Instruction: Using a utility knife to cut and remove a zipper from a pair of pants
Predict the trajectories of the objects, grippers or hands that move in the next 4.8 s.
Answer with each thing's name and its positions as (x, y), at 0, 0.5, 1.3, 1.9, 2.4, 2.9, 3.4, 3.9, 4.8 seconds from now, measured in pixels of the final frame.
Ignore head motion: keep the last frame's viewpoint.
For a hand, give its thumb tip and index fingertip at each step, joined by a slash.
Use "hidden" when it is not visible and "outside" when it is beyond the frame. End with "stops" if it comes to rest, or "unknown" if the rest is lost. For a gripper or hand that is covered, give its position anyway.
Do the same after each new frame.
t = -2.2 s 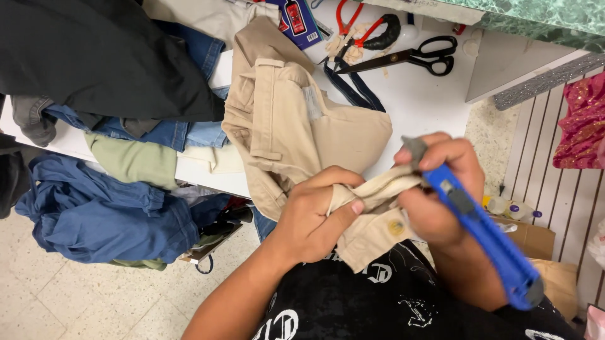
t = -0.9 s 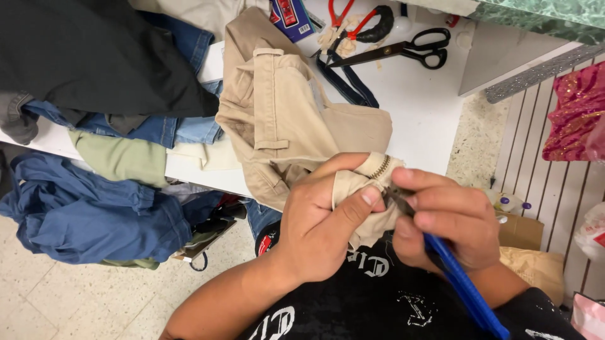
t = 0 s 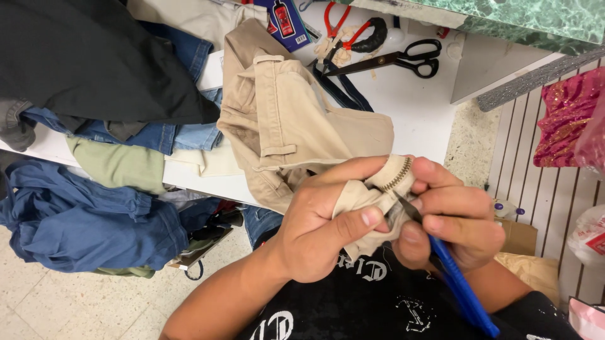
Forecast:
beige pants: (307, 142) (308, 140) (312, 141) (316, 140) (320, 141) (318, 143) (313, 139) (310, 139) (301, 153)
blue utility knife: (449, 267) (448, 265) (476, 275) (491, 282) (493, 283) (499, 290) (482, 275) (489, 223) (436, 243)
left hand: (376, 210)/(392, 228) (376, 211)/(388, 226) (377, 233)/(401, 220) (377, 249)/(401, 248) (382, 259)/(400, 259) (368, 259)/(389, 263) (363, 252)/(382, 254) (343, 227)/(355, 230) (352, 213)/(362, 233)
right hand: (412, 230)/(429, 221) (407, 226)/(423, 219) (424, 238)/(433, 229) (432, 243)/(439, 233) (432, 245)/(441, 236) (438, 247)/(446, 243) (419, 234)/(419, 226) (417, 191)/(430, 156) (355, 193)/(382, 188)

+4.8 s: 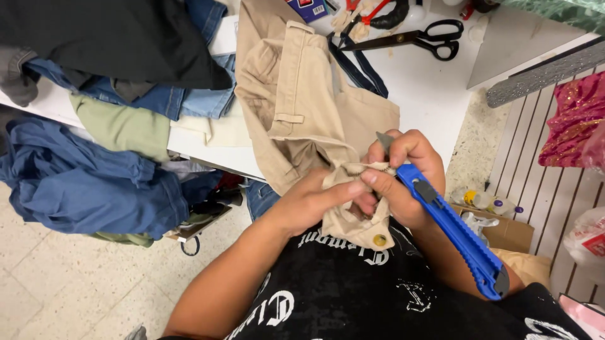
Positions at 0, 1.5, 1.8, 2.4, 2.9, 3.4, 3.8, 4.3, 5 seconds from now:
beige pants: (317, 123) (315, 108) (321, 84) (326, 84) (327, 85) (346, 85) (353, 88) (373, 79) (371, 84)
blue utility knife: (448, 220) (470, 206) (490, 223) (460, 222) (453, 216) (486, 222) (477, 224) (514, 225) (511, 228)
left hand: (366, 184)/(373, 207) (359, 157)/(349, 168) (377, 116)/(373, 124) (388, 134)/(394, 142) (391, 143)/(399, 136) (403, 157)/(422, 143) (411, 161)/(426, 139) (418, 164)/(435, 153) (411, 177)/(421, 165)
right hand: (368, 167)/(397, 163) (413, 126)/(428, 123) (424, 175)/(404, 165) (424, 163)/(451, 156) (408, 166)/(430, 162) (447, 184)/(472, 176) (428, 181)/(453, 173) (459, 183)/(490, 173) (460, 194)/(485, 182)

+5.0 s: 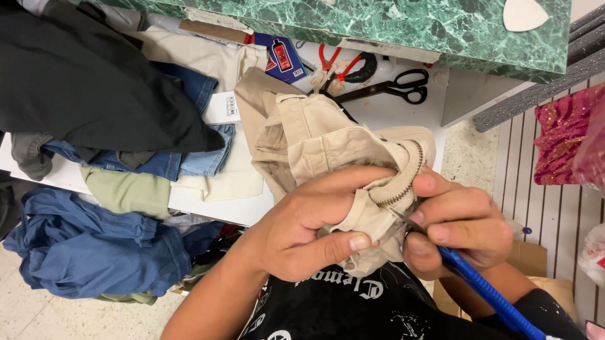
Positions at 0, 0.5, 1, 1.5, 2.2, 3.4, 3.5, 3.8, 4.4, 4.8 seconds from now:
beige pants: (329, 154) (327, 154) (328, 156) (331, 157) (330, 158) (322, 160) (323, 162) (319, 162) (316, 168) (317, 163)
blue utility knife: (467, 275) (460, 280) (466, 281) (472, 283) (456, 276) (444, 286) (463, 280) (409, 238) (420, 246) (417, 240)
left hand: (362, 239)/(379, 221) (359, 241)/(370, 229) (357, 256)/(363, 245) (352, 261)/(363, 252) (354, 254)/(354, 248) (341, 248)/(356, 247) (340, 242)/(332, 239) (357, 240)/(331, 241) (361, 216)/(345, 226) (342, 214)/(340, 221)
right hand: (422, 243)/(439, 232) (418, 237)/(426, 232) (408, 238)/(419, 232) (418, 248)/(427, 241) (410, 237)/(417, 230) (392, 235)/(398, 235) (405, 230)/(408, 224) (350, 214)/(376, 181) (357, 194)/(386, 184) (355, 192)/(385, 184)

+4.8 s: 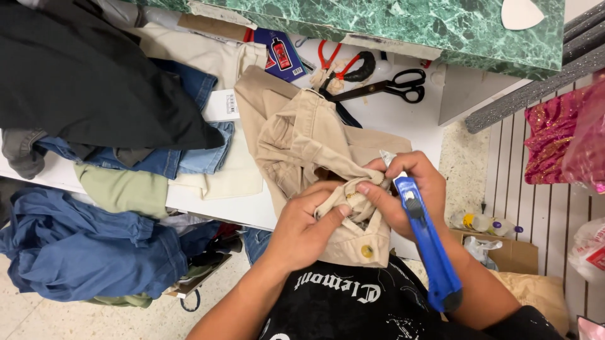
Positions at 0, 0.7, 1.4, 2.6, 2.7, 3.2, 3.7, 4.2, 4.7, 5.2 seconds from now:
blue utility knife: (423, 231) (440, 273) (434, 268) (409, 236) (405, 241) (423, 284) (403, 250) (426, 252) (437, 254) (429, 242)
left hand: (348, 207)/(346, 214) (363, 190)/(355, 202) (372, 204)/(354, 216) (344, 199)/(327, 216) (325, 189)/(320, 208) (335, 191)/(325, 202) (313, 188)/(323, 198) (338, 211)/(329, 231) (324, 176)/(337, 178) (349, 190)/(349, 203)
right hand: (361, 185)/(391, 176) (395, 215)/(397, 196) (389, 220)/(405, 214) (352, 194)/(383, 180) (354, 190)/(383, 192) (342, 260)/(364, 251) (341, 221)/(366, 201) (357, 250)/(386, 196) (377, 184)/(398, 198) (369, 183)/(385, 189)

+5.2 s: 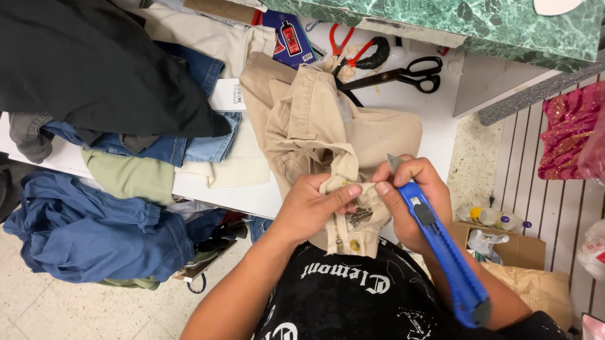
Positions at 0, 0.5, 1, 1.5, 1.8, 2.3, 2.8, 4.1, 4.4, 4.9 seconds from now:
beige pants: (333, 146) (334, 148) (334, 176) (337, 153) (343, 158) (349, 150) (349, 152) (371, 152) (375, 149) (375, 146)
blue utility knife: (441, 243) (429, 253) (543, 200) (489, 245) (458, 187) (501, 284) (476, 277) (490, 288) (481, 276) (487, 276)
left hand: (359, 187)/(359, 199) (356, 183)/(341, 197) (331, 238)/(309, 251) (357, 189)/(335, 207) (393, 227)/(370, 236) (377, 195)/(377, 207) (396, 208)/(392, 221) (414, 231)/(404, 240) (412, 221)/(397, 231) (405, 226)/(413, 228)
right hand: (380, 180)/(397, 186) (360, 217)/(395, 188) (463, 141)/(495, 135) (418, 200)/(434, 189) (371, 154)/(382, 152) (448, 258)/(415, 246) (433, 235)/(462, 232) (442, 247)/(471, 252) (438, 235)/(457, 235) (440, 236)/(460, 239)

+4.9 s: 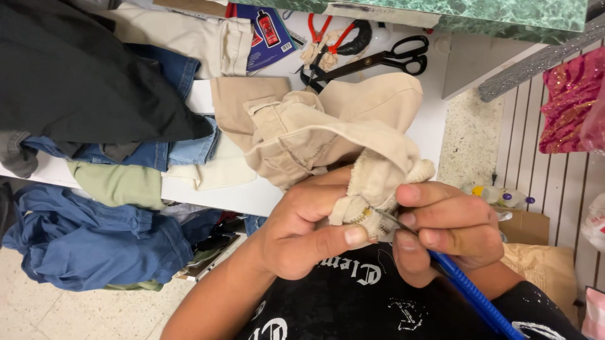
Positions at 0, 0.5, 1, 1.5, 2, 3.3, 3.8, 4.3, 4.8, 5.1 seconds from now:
beige pants: (336, 146) (328, 145) (319, 150) (318, 151) (318, 150) (331, 144) (323, 147) (328, 149) stops
blue utility knife: (456, 276) (441, 225) (416, 237) (437, 259) (438, 239) (524, 286) (430, 275) (446, 278) (443, 274) (431, 270)
left hand: (363, 233)/(378, 231) (351, 208)/(352, 211) (332, 184)/(325, 196) (324, 185)/(324, 189) (337, 187)/(340, 195) (355, 167)/(359, 173) (356, 192)/(357, 186) (364, 220)/(369, 213) (370, 224)/(383, 199) (370, 218)/(381, 203)
right hand: (410, 235)/(429, 238) (364, 196)/(396, 162) (344, 189)/(366, 186) (355, 199)/(380, 219) (352, 190)/(378, 197) outside/(543, 290) (392, 239)/(391, 220) (401, 239)/(436, 240) (400, 235)/(426, 232) (396, 230)/(418, 229)

